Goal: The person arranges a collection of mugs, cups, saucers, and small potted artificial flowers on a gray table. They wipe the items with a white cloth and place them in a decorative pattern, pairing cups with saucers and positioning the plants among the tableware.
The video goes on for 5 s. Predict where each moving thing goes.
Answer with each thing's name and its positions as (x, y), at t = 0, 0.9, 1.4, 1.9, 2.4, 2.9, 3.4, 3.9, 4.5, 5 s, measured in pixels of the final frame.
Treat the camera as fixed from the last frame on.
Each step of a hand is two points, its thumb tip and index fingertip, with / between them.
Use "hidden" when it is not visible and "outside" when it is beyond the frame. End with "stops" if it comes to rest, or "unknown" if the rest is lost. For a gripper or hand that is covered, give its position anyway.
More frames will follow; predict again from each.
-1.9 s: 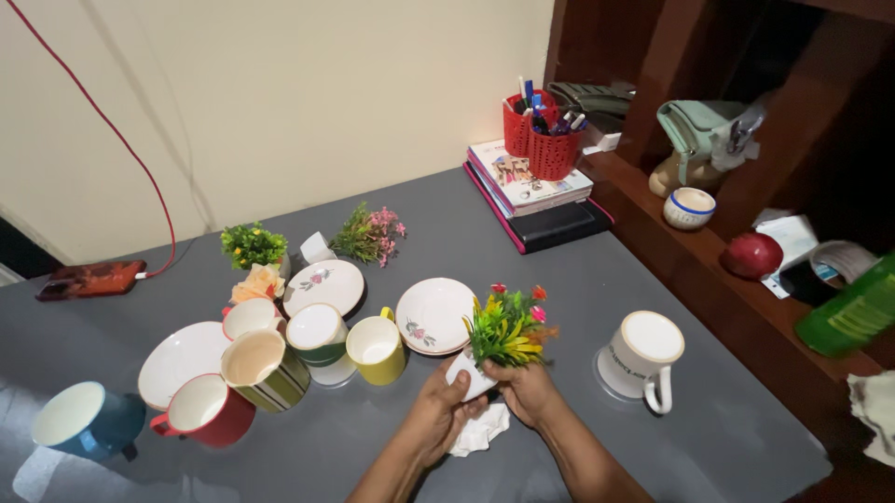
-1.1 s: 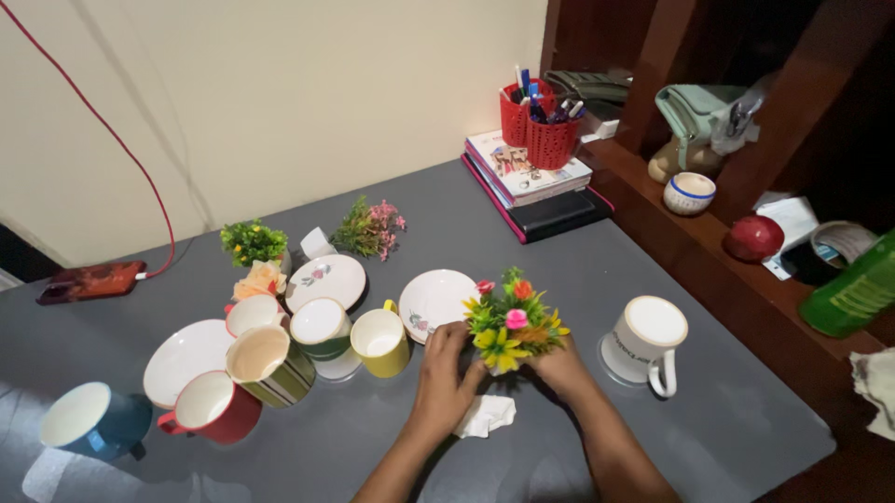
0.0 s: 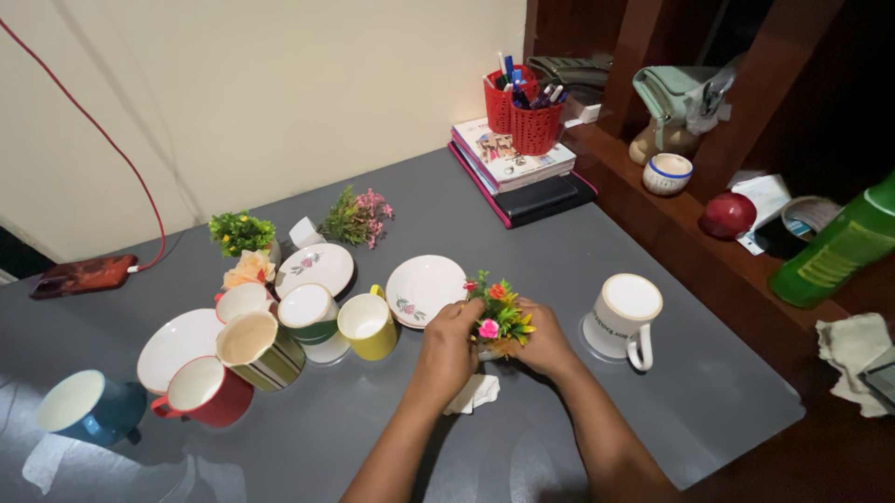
multicolored artificial flowers in white pot: (496, 321) (487, 317) (478, 322) (439, 295) (423, 284) stops
white cloth: (474, 394) (474, 394) (474, 394) (474, 394) (455, 386) (437, 379) (490, 348) (494, 333) stops
white and green mug with yellow inner band: (621, 317) (621, 317) (621, 317) (621, 317) (621, 317) (501, 321) (484, 332) (481, 329) (481, 315) (488, 319)
left hand: (468, 338)/(482, 307) (488, 349)/(452, 274) (480, 357)/(429, 276) (452, 323)/(391, 265) (498, 361)/(480, 353) (425, 379)/(438, 373) (510, 370)/(488, 314) (495, 368)/(496, 325) (494, 356)/(494, 334) (505, 366)/(508, 332)
right hand: (489, 338)/(490, 317) (506, 350)/(506, 289) (478, 359)/(492, 286) (512, 333)/(500, 308) (616, 285)/(677, 264) (495, 354)/(501, 298) (479, 369)/(475, 314) (482, 363)/(472, 323) (491, 352)/(484, 306) (502, 350)/(488, 303)

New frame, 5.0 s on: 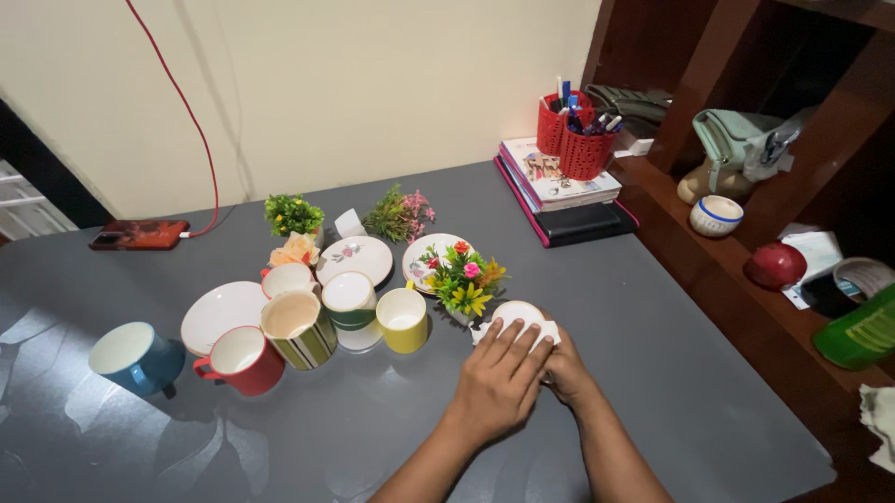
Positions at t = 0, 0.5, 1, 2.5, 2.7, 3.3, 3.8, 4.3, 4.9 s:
white cloth: (538, 333) (524, 307) (543, 330) (500, 294) (527, 298) (518, 314) (511, 325) (488, 343) (492, 331)
white and green mug with yellow inner band: (517, 328) (527, 342) (541, 333) (519, 328) (533, 329) (547, 339) (541, 365) (519, 363) (563, 333)
left hand: (538, 372)/(547, 339) (498, 349)/(504, 308) (530, 364)/(542, 329) (528, 355)/(493, 294) (536, 359)/(520, 306) (529, 349)/(504, 306) (506, 329)/(512, 333) (489, 327)/(501, 325) (493, 334)/(483, 318)
right hand: (531, 359)/(522, 312) (542, 356)/(524, 313) (563, 323)/(547, 309) (542, 345)/(527, 295) (529, 334)/(534, 303) (584, 323)/(561, 308) (565, 341)/(544, 311) (525, 349)/(522, 305) (610, 311)/(583, 305)

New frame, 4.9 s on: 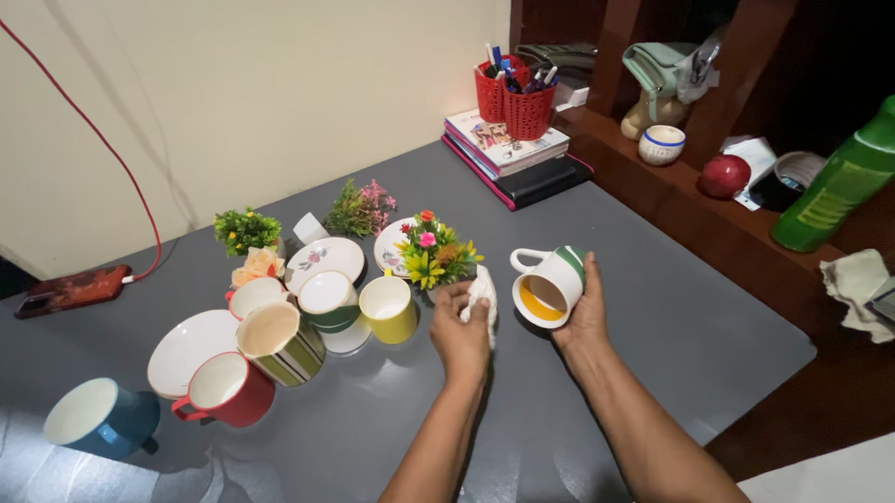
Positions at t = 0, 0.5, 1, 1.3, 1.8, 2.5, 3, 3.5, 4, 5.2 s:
white cloth: (482, 298) hidden hidden hidden hidden hidden hidden hidden (501, 287) (538, 274)
white and green mug with yellow inner band: (550, 286) (524, 290) (504, 295) (512, 300) (526, 297) (538, 307) (534, 299) (529, 302) (499, 291) (517, 276)
left hand: (484, 300)/(471, 287) (525, 321)/(531, 304) (533, 332)/(530, 299) (524, 347)/(527, 333) (566, 350)/(553, 303) (551, 362)/(561, 303) (547, 346)/(556, 315) (538, 353)/(544, 339) (503, 324)/(508, 295) (548, 314)/(531, 272)
right hand: (591, 253)/(563, 254) (564, 261)/(538, 264) (528, 275)/(509, 276) (526, 272)/(513, 271) (544, 274)/(534, 268) (568, 259)/(519, 261) (559, 259)/(529, 256) (553, 259)/(521, 260) (533, 305)/(506, 258) (557, 269)/(512, 271)

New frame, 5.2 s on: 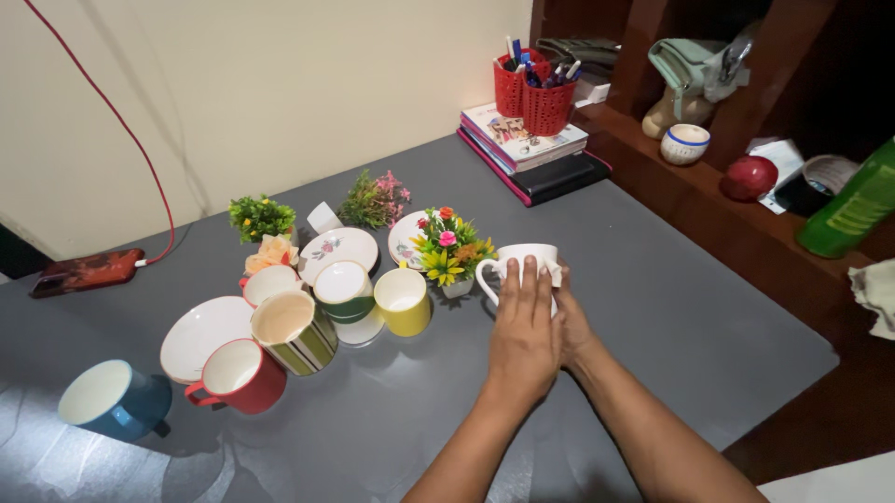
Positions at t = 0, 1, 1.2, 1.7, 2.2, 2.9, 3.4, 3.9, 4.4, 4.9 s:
white cloth: (551, 275) (530, 303) (503, 299) (484, 293) (479, 310) (500, 310) (499, 316) (426, 334) (330, 378) (329, 383)
white and green mug with yellow inner band: (527, 277) (538, 276) (534, 280) (528, 290) (514, 306) (531, 293) (530, 284) (552, 273) stops
left hand: (560, 315)/(544, 273) (534, 322)/(537, 315) (505, 304)/(502, 292) (491, 287)/(480, 281) (467, 284)/(467, 278) (494, 318)/(472, 282) (489, 328)/(480, 289) (423, 368)/(431, 347) (317, 415)/(324, 367) (313, 390)/(300, 381)
right hand: (568, 270)/(522, 271) (562, 264)/(517, 272) (555, 266)/(525, 265) (534, 286)/(542, 241) (505, 329)/(527, 253) (513, 297)/(560, 258) (509, 298)/(548, 263) (524, 289)/(569, 258) (376, 407)/(365, 356) (353, 382)/(359, 374)

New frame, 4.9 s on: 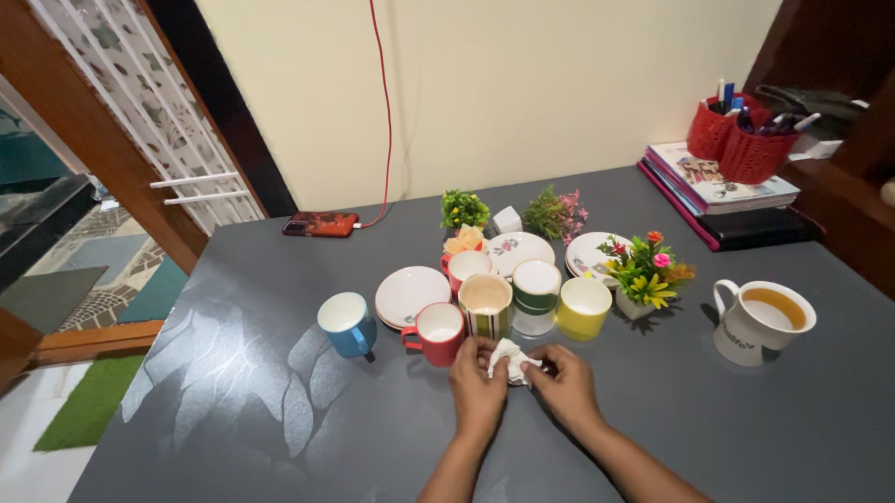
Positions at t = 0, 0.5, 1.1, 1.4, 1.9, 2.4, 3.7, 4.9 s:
white cloth: (510, 361) (531, 363) (562, 364) (559, 356) (564, 354) (566, 356) hidden hidden
red cup: (439, 334) (439, 334) (409, 344) (338, 380) stops
green striped mug: (485, 307) (485, 307) (485, 307) (485, 307) (466, 332) (396, 341) (380, 340) (380, 340)
yellow cup: (583, 307) (583, 307) (583, 307) (583, 307) (583, 307) (583, 307) (624, 299) (634, 298)
red cup: (468, 270) (468, 270) (468, 270) (468, 270) (468, 270) (468, 270) (468, 270) (461, 359)
left hand: (502, 360)/(493, 350) (506, 362)/(502, 336) (438, 349)/(413, 313) (473, 338)/(453, 300) (492, 347)/(468, 333) (425, 348)/(402, 331) (621, 358)/(612, 307) (480, 382)/(464, 368)
right hand: (527, 368)/(532, 363) (540, 351)/(535, 347) (551, 350)/(550, 333) (547, 342)/(551, 322) (558, 352)/(559, 326) (562, 356)/(567, 330) (641, 316)/(635, 294) (538, 310)/(525, 279)

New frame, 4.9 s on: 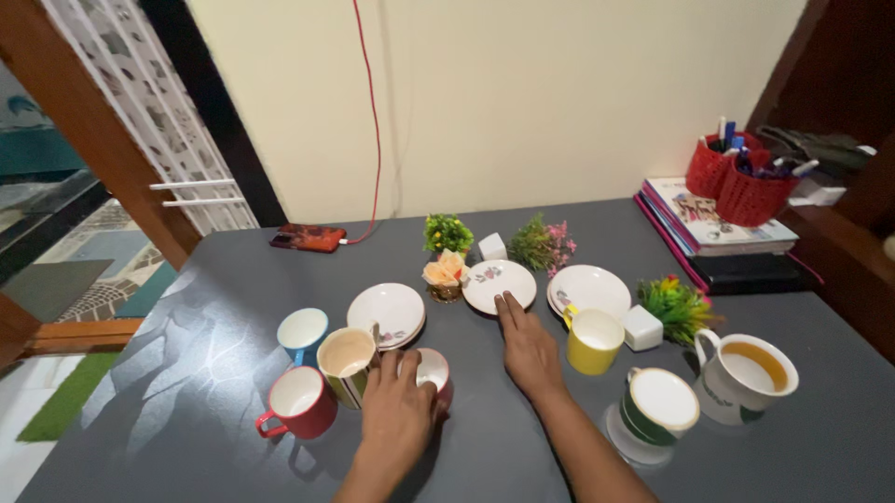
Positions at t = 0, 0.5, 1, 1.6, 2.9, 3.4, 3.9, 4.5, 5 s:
red cup: (429, 380) (348, 412) (363, 410) stops
white floral saucer: (499, 286) (509, 290) (529, 302) (536, 323) (553, 333) stops
peach artificial rose in small pot: (446, 274) (446, 274) (447, 254) (480, 303) (486, 324) stops
green and yellow artificial plant in white pot: (447, 236) (447, 236) (447, 236) (447, 236) (449, 229) (439, 263) (446, 286) stops
pink artificial flowers in white pot: (533, 245) (533, 245) (533, 245) (533, 245) (521, 223) (523, 237) (518, 245) (490, 258) (500, 255)
left hand: (443, 406)/(428, 391) (396, 398)/(379, 384) (466, 276)/(446, 254) (479, 322)/(474, 303) (457, 262)/(448, 250) (447, 295)/(444, 289) (445, 328)/(440, 310) (465, 349)/(437, 309) (457, 345)/(439, 313)
right hand: (511, 333)/(500, 300) (493, 338)/(513, 327) (508, 339)/(524, 331) (529, 357)/(533, 349) (481, 246)/(498, 229) (489, 252)/(493, 252) (496, 290)/(497, 283) (512, 315)/(503, 305) (517, 326)/(503, 305)

